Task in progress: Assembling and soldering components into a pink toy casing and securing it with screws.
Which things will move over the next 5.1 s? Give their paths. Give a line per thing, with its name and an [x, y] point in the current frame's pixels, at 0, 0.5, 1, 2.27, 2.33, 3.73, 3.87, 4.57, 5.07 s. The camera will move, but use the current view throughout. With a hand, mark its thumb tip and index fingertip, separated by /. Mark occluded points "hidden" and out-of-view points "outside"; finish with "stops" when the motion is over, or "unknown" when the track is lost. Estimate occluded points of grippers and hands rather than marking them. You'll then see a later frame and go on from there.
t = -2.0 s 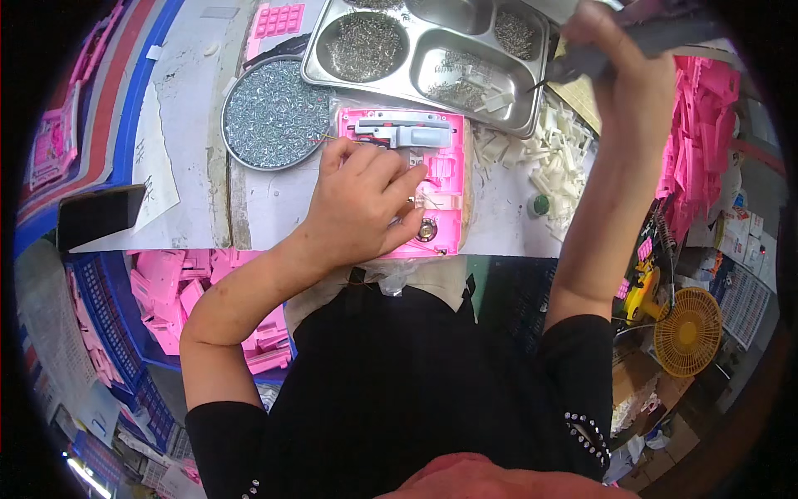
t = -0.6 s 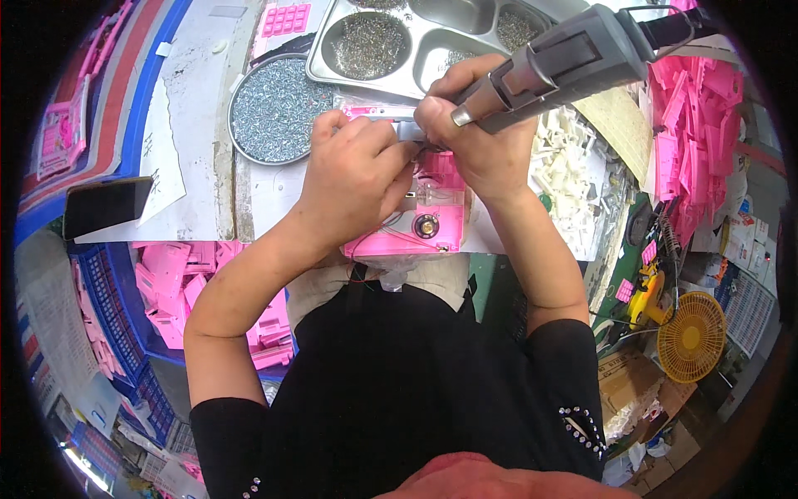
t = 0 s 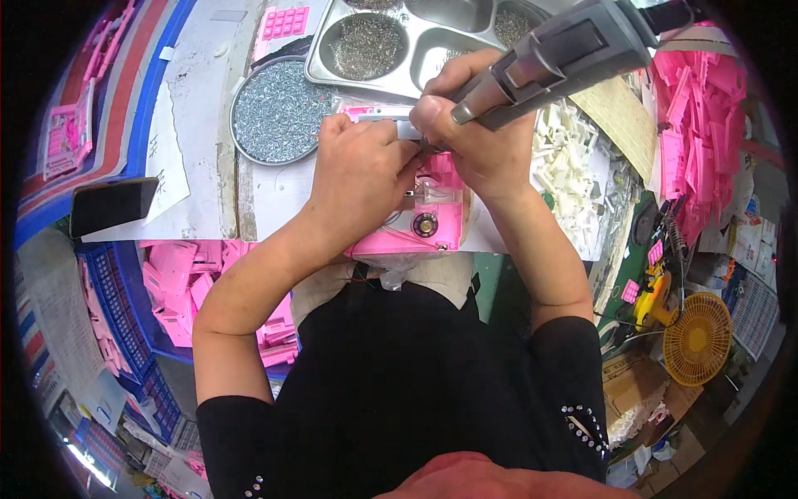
gray electric screwdriver: [555, 60] [625, 94] [620, 91] outside outside outside outside [658, 0] [535, 100]
left hand: [410, 166]/[415, 150] [414, 163]/[409, 164] [404, 160]/[403, 159] [370, 177]/[376, 172] [369, 178]/[374, 173] [363, 176]/[369, 169] [358, 176]/[367, 169] [377, 170]/[388, 163] [382, 170]/[389, 164]
right hand: [416, 107]/[438, 79] [528, 92]/[544, 66] [500, 102]/[530, 64] [437, 177]/[428, 156] [439, 179]/[428, 157] [432, 166]/[430, 151] [431, 166]/[431, 152] outside [412, 127]/[429, 90]

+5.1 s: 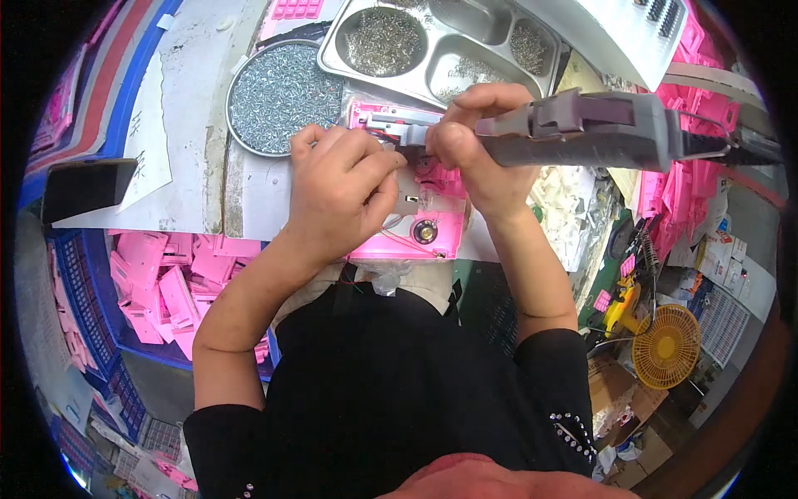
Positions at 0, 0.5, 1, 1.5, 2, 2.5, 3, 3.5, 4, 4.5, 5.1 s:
gray electric screwdriver: [567, 130] [592, 131] [561, 84] [614, 126] [643, 143] [652, 143] [635, 109] [624, 32] stops
left hand: [387, 172]/[397, 167] [416, 170]/[421, 156] [411, 174]/[420, 159] [418, 171]/[420, 161] [427, 164]/[425, 159] [416, 173]/[421, 164] [414, 171]/[417, 162] [422, 168]/[423, 162] [374, 161]/[383, 153] [370, 173]/[378, 165] [381, 167]/[392, 159]
right hand: [434, 133]/[454, 99] [452, 124]/[469, 97] [429, 98]/[450, 79] [487, 108]/[501, 80] [527, 109]/[541, 81] [538, 107]/[554, 86] [533, 91]/[562, 59] [446, 171]/[449, 160] [440, 179]/[439, 167] [430, 173]/[444, 175] [429, 178]/[434, 168]

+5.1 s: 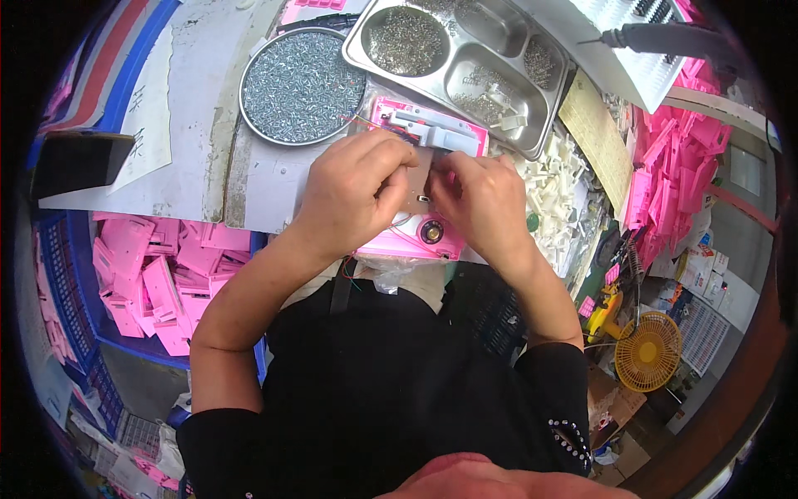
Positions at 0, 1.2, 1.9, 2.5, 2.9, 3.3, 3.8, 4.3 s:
left hand: [395, 165]/[408, 158] [427, 170]/[429, 163] [424, 172]/[429, 163] [381, 153]/[389, 137] [368, 160]/[373, 148] [354, 161]/[360, 148] [360, 163]/[366, 152] [374, 173]/[382, 162]
right hand: [437, 180]/[442, 170] [442, 179]/[446, 167] [442, 176]/[451, 176] [440, 171]/[447, 176] [438, 174]/[442, 170] [439, 182]/[441, 171] [438, 196]/[436, 179] [451, 182]/[453, 167]

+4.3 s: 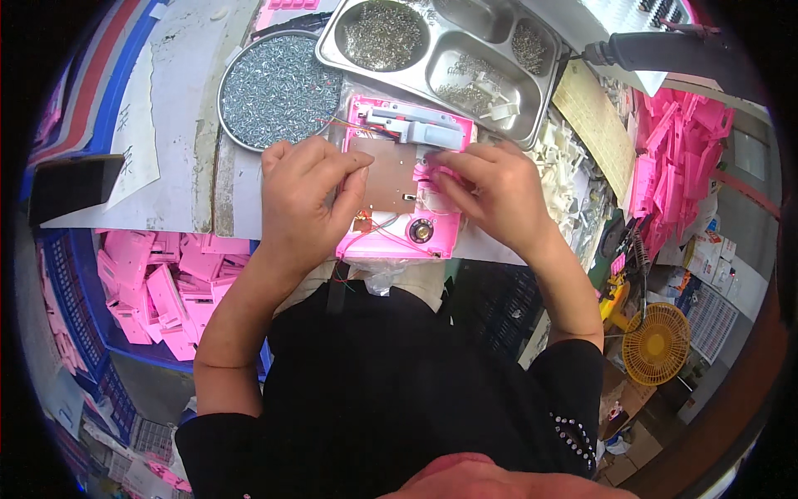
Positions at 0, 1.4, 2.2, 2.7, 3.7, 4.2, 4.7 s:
left hand: [357, 174]/[364, 162] [425, 181]/[419, 174] [418, 177]/[414, 175] [395, 182]/[399, 163] [409, 192]/[416, 172] [379, 196]/[397, 170] [397, 229]/[421, 208]
right hand: [439, 178]/[440, 162] [442, 181]/[441, 167] [431, 182]/[446, 177] [433, 173]/[441, 169] [484, 200]/[475, 178] [504, 213]/[503, 192] [428, 256]/[440, 249]

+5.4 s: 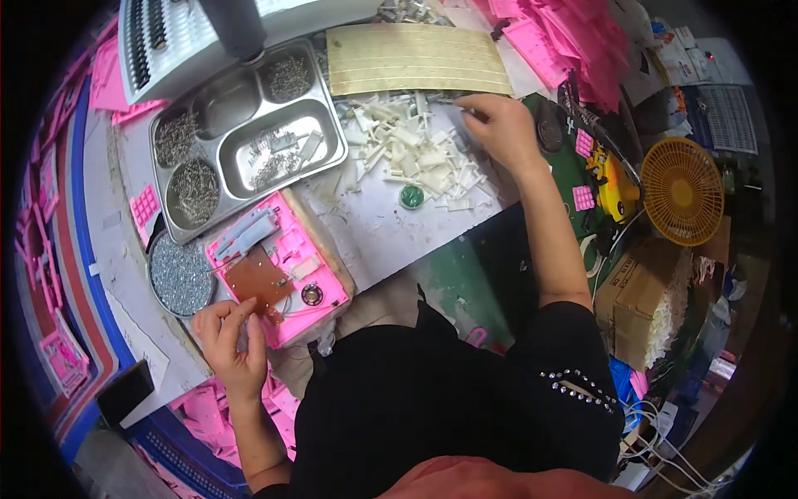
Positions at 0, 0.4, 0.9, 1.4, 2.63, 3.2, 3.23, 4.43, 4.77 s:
small gray plastic button: hidden hidden [407, 153] [438, 128] [425, 186] [329, 278] [329, 279] [305, 301] [305, 274]
left hand: [251, 319]/[250, 304] [295, 286]/[297, 268] [389, 162]/[380, 157] [327, 44]/[320, 36] [308, 313]/[313, 302] [325, 306]/[308, 279] [325, 306]/[308, 279] [303, 311]/[290, 312] [286, 306]/[266, 303]
right hand: [463, 115]/[456, 102] [439, 121]/[432, 102] [414, 159]/[406, 135] [434, 148]/[432, 114] [433, 202]/[416, 178] [340, 301]/[314, 268] [339, 300]/[314, 267] [327, 308]/[308, 301] [323, 276]/[305, 265]

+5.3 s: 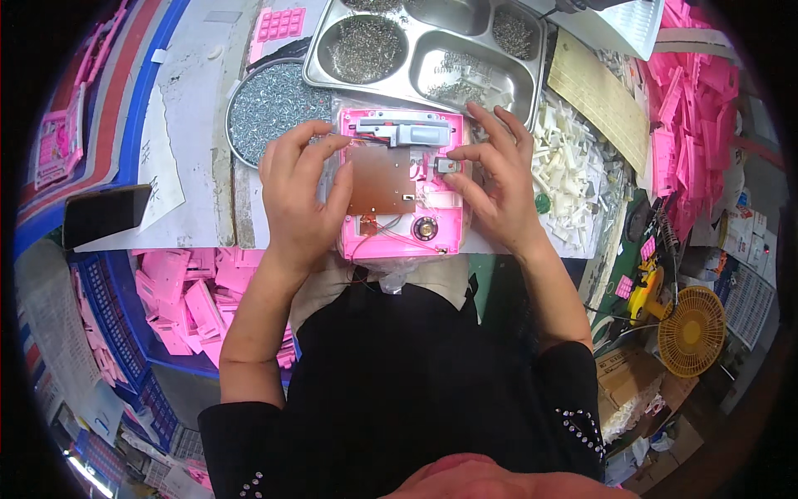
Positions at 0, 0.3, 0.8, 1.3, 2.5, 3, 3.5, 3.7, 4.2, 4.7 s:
small gray plastic button: [445, 165] [445, 164] hidden hidden hidden hidden [417, 155] [422, 158] [433, 161] [436, 155]
thin red and blue wires: [357, 137] [360, 149] [381, 165] [367, 166] hidden [389, 151] [386, 155] hidden hidden hidden
left hand: [347, 167]/[344, 141] [351, 159]/[347, 140] [374, 190]/[369, 184] [342, 184]/[337, 179] [409, 162]/[403, 152] [393, 179]/[388, 170] [379, 190]/[380, 170] [402, 176]/[406, 156] [412, 165]/[420, 153] [423, 161]/[427, 153]
right hand: [447, 177]/[456, 159] [448, 178]/[454, 158] [415, 173]/[411, 159] [411, 164]/[419, 162] [418, 181]/[418, 169] [407, 172]/[402, 157] [434, 179]/[430, 166] [439, 173]/[438, 160] [445, 168]/[444, 154] [438, 166]/[446, 143]

